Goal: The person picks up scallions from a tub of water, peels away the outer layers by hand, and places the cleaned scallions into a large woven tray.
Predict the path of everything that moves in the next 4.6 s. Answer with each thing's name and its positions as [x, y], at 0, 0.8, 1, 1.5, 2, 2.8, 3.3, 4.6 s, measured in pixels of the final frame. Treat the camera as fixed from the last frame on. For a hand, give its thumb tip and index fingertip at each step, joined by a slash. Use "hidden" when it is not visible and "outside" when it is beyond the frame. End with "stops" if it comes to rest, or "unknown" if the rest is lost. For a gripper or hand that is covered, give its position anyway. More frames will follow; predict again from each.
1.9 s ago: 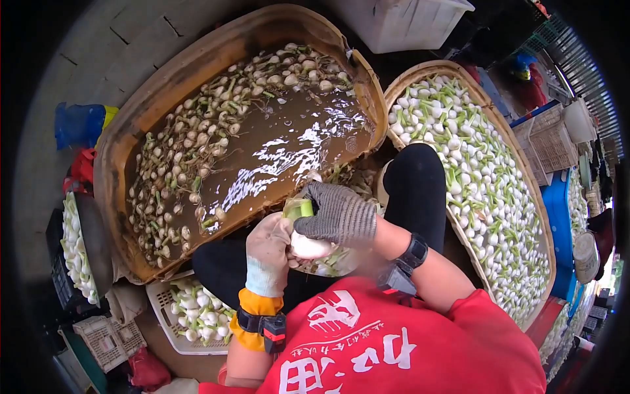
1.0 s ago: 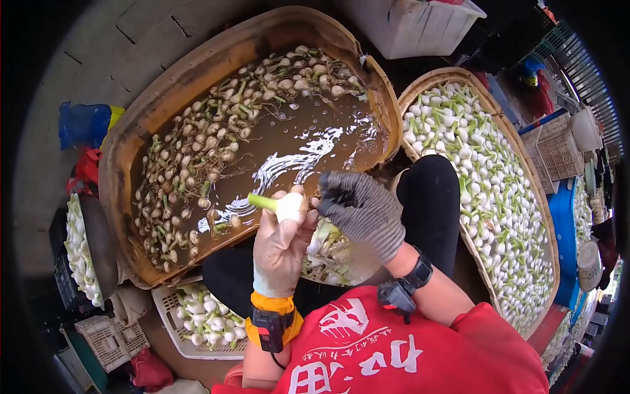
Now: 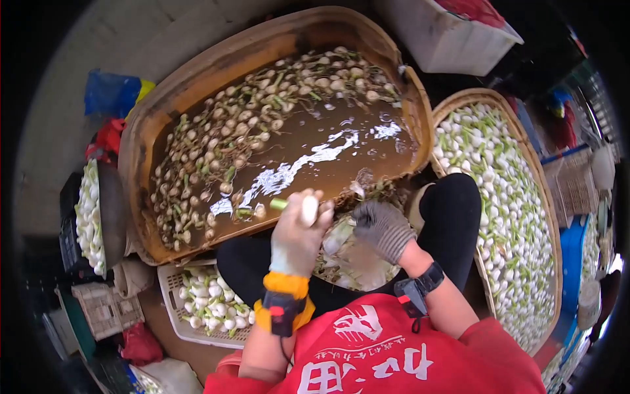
white scallion bulb with green stem: hidden hidden [308, 172] [338, 204] [338, 237] [335, 251] hidden hidden
left hand: [292, 197]/[312, 194] [287, 202]/[288, 211] [298, 149]/[319, 162] [326, 180]/[333, 199] [321, 213]/[345, 225] [322, 215]/[334, 216] [292, 179]/[293, 179] [332, 180]/[331, 170]
right hand: [355, 230]/[358, 220] [352, 212]/[344, 208] [346, 197]/[346, 195] [346, 215]/[339, 191] [346, 230]/[350, 208] [342, 255]/[351, 240] [408, 194]/[414, 181] [354, 205]/[364, 192]

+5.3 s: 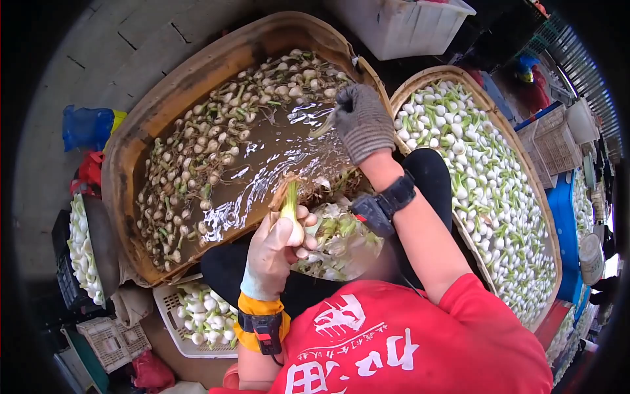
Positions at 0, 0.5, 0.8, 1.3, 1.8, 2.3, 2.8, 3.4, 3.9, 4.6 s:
white scallion bulb with green stem: [290, 226] [315, 228] [318, 222] hidden hidden hidden hidden hidden hidden hidden
white scallion bulb with green stem: hidden hidden hidden hidden hidden [272, 175] [298, 199] [308, 237] [319, 250] [352, 160]
left hand: [284, 219]/[301, 212] [307, 213]/[322, 216] [297, 209]/[308, 210] [279, 211]/[280, 202] [219, 200]/[215, 201] [253, 158]/[282, 160] [280, 182]/[300, 199] [300, 220]/[313, 208] [310, 224]/[315, 219] [235, 194]/[246, 188]
right hand: [333, 114]/[341, 102] [297, 201]/[316, 198] [320, 209]/[316, 192] [412, 110]/[418, 106] [327, 175]/[333, 170] [302, 176]/[297, 169] [301, 207]/[291, 189] [363, 138]/[366, 129] [305, 230]/[317, 215] [371, 155]/[378, 148]

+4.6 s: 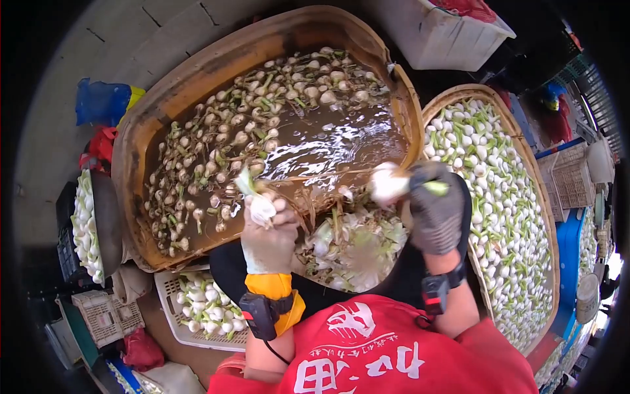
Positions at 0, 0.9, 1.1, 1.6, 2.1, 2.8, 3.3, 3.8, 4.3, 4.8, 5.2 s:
white scallion bulb with green stem: hidden hidden hidden [263, 166] [308, 184] [317, 265] [334, 268] [339, 284] [348, 254] [342, 232] hidden
left hand: [258, 199]/[271, 194] [238, 213]/[229, 208] [253, 217]/[249, 214] [247, 158]/[266, 154] [285, 171]/[297, 159] [294, 250]/[328, 221] [332, 262]/[332, 268] [326, 259]/[331, 249] [302, 240]/[310, 236] [332, 233]/[324, 200] [160, 249]/[161, 248]
right hand: [411, 183]/[419, 176] [345, 198]/[352, 192] [333, 209]/[337, 203] [311, 202]/[311, 189] [331, 184]/[327, 159] [388, 171]/[390, 152] [324, 236]/[324, 223] [326, 270]/[338, 240] [351, 238]/[356, 226] [362, 213]/[353, 210] [355, 255]/[361, 245]

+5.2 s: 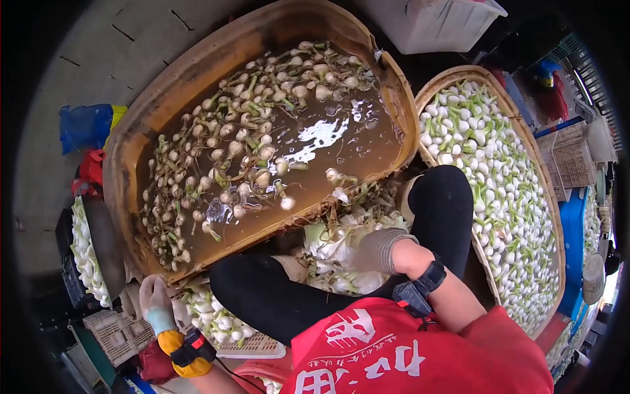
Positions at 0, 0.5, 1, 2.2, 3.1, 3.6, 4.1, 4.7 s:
white scallion bulb with green stem: hidden hidden [297, 212] [333, 299] hidden hidden hidden hidden
white scallion bulb with green stem: [263, 178] [263, 178] [263, 178] [263, 178] [263, 178] [263, 178] [315, 212] [344, 264]
left hand: [160, 273]/[162, 271] [255, 220]/[258, 212] [264, 201]/[303, 199] [321, 283]/[344, 279] [311, 242]/[309, 244] [294, 201]/[294, 193] [288, 198]/[322, 195] [341, 251]/[362, 243]
right hand: [357, 260]/[362, 249] [353, 230]/[348, 222] [329, 215]/[330, 204] [344, 248]/[347, 235] [400, 193]/[405, 182] [355, 209]/[362, 207] [337, 208]/[336, 196] [347, 275]/[353, 250]

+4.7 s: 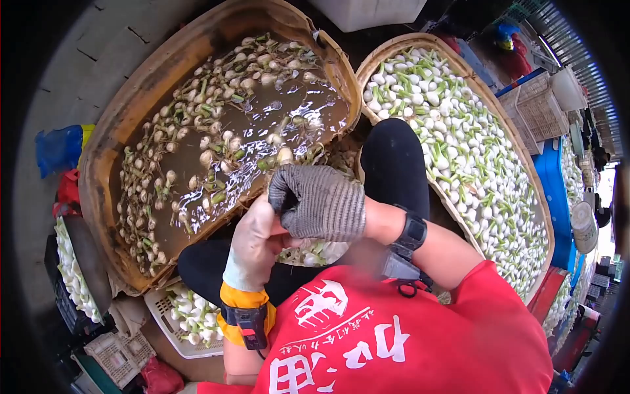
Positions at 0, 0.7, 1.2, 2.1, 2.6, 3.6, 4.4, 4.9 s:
white scallion bulb with green stem: [279, 219] [302, 237] [366, 112] hidden hidden hidden hidden hidden
white scallion bulb with green stem: hidden hidden hidden [245, 173] [255, 173] [274, 239] [284, 187] hidden
left hand: [266, 201]/[293, 195] [291, 221]/[303, 214] [254, 207]/[260, 201] [239, 170]/[249, 172] [231, 171]/[262, 163] [257, 220]/[288, 217] [205, 199]/[218, 189] [221, 178]/[222, 188]
right hand: [275, 224]/[280, 200] [288, 217]/[306, 201] [378, 129]/[388, 115] [289, 171]/[287, 163] [263, 172]/[250, 152] [295, 187]/[297, 179] [311, 183]/[315, 163] [322, 149]/[322, 149]

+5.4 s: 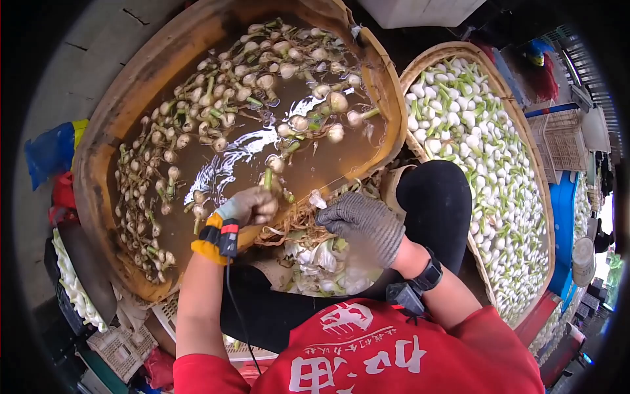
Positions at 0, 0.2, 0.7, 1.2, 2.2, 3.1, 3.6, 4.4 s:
white scallion bulb with green stem: [266, 200] [268, 208] [301, 268] [316, 327] [345, 263] hidden hidden hidden
white scallion bulb with green stem: hidden hidden [290, 232] [290, 232] [290, 232] [321, 170] [291, 212] [299, 338]
left hand: [263, 198]/[269, 202] [238, 191]/[284, 195] [279, 260]/[306, 251] [327, 335]/[330, 292] [319, 288]/[295, 238] [320, 181]/[326, 163] [255, 188]/[300, 191] [266, 338]/[313, 286]
right hand: [329, 229]/[324, 219] [315, 237]/[312, 225] [325, 285]/[318, 279] [417, 179]/[432, 166] [373, 256]/[372, 241] [330, 234]/[334, 216] [324, 215]/[318, 190] [386, 184]/[386, 167]

